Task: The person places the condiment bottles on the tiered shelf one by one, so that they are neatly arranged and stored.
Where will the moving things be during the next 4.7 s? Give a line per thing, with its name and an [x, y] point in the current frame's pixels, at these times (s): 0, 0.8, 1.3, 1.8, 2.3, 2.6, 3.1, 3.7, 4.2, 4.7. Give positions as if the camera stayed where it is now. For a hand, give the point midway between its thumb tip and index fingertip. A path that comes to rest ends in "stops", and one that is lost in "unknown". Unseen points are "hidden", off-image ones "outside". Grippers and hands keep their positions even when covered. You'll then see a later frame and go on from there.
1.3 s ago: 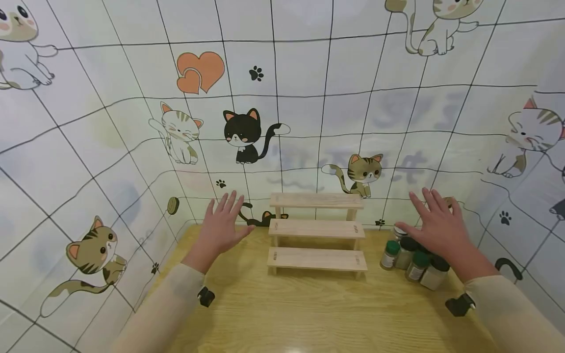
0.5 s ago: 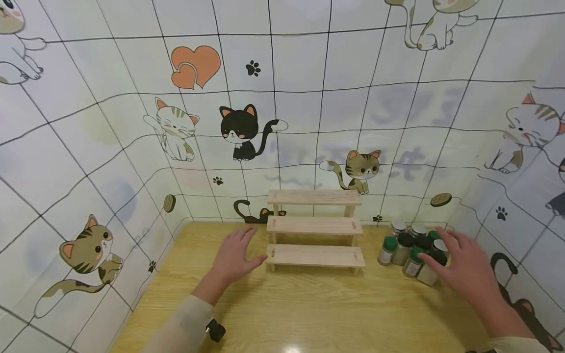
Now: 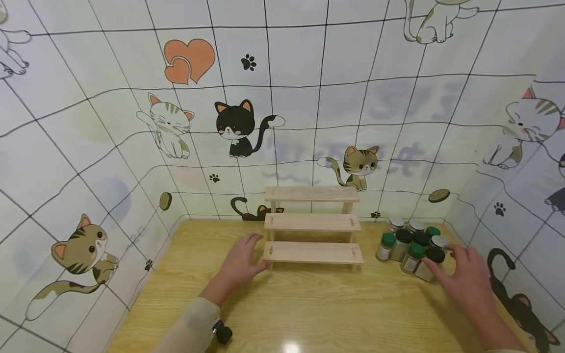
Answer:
black-capped bottle of white seasoning: [430, 264] [429, 263] [435, 265] [437, 250] [420, 231] [396, 213] [355, 194] [319, 180] [299, 179] [288, 181]
right hand: [439, 255] [439, 255] [444, 255] [445, 240] [429, 216] [404, 200] [363, 181] [322, 167] [301, 167] [289, 171]

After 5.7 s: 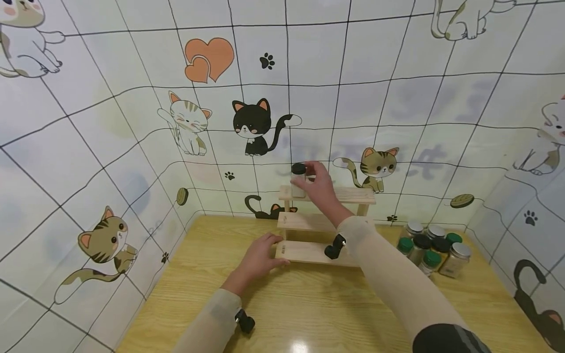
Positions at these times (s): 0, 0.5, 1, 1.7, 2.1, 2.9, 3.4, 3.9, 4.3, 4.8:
small green-capped spice bottle: [429, 264] [429, 264] [429, 264] [429, 264] [429, 264] [431, 265] [432, 258] [423, 240] [404, 220] [374, 196]
right hand: [301, 172] [324, 187] [359, 209] [425, 238] [436, 253] [434, 259] [433, 250] [427, 231] [407, 210] [375, 188]

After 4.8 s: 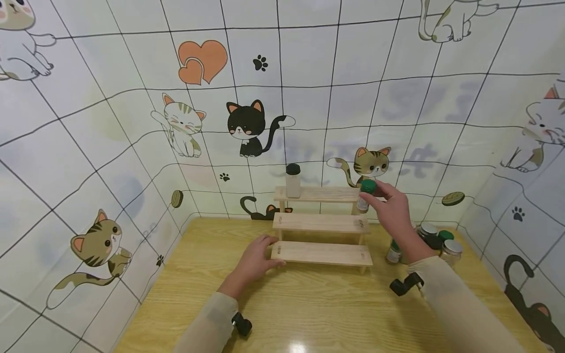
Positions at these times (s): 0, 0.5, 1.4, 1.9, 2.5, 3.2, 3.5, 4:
small green-capped spice bottle: [366, 195] [342, 182] [322, 181] stops
right hand: [368, 187] [344, 174] [324, 171] [322, 173] [335, 184] [397, 215] [427, 226] [455, 239]

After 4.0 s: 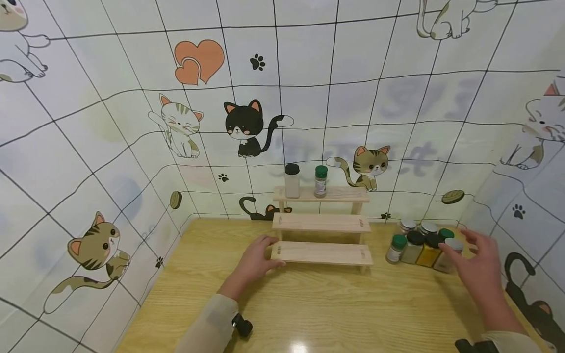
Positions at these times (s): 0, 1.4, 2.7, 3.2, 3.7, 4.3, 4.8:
silver-lidded glass spice jar: [448, 256] [454, 259] [401, 201] [375, 184] [353, 181] [347, 181] [347, 181]
right hand: [455, 237] [462, 250] [404, 192] [378, 176] [356, 170] [350, 173] [353, 174]

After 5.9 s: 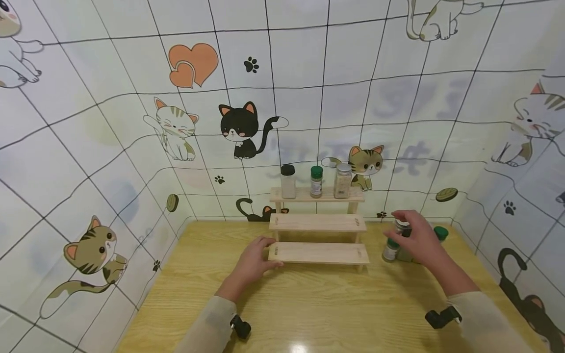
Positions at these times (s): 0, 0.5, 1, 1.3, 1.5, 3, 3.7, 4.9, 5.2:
small green-capped spice bottle: [391, 248] [391, 248] [392, 246] [391, 245] [391, 237] [306, 213] [289, 211] stops
right hand: [392, 223] [395, 237] [395, 240] [394, 237] [393, 229] [304, 202] [287, 201] [339, 214] [364, 220]

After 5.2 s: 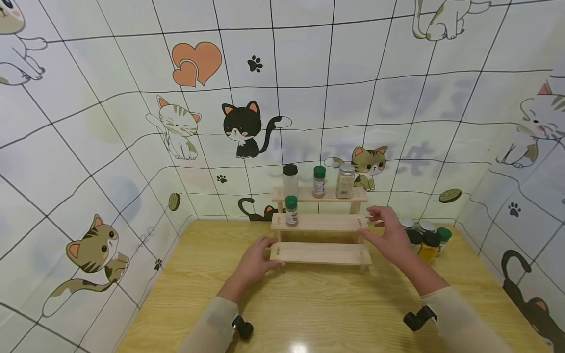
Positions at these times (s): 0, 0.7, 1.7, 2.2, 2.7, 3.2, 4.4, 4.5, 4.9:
black-capped bottle of greenish seasoning: [412, 241] [412, 241] [410, 246] [407, 239] [397, 227] [364, 212] [322, 211] stops
right hand: [367, 221] [411, 232] [413, 240] [412, 230] [397, 213] [367, 200] [322, 200] stops

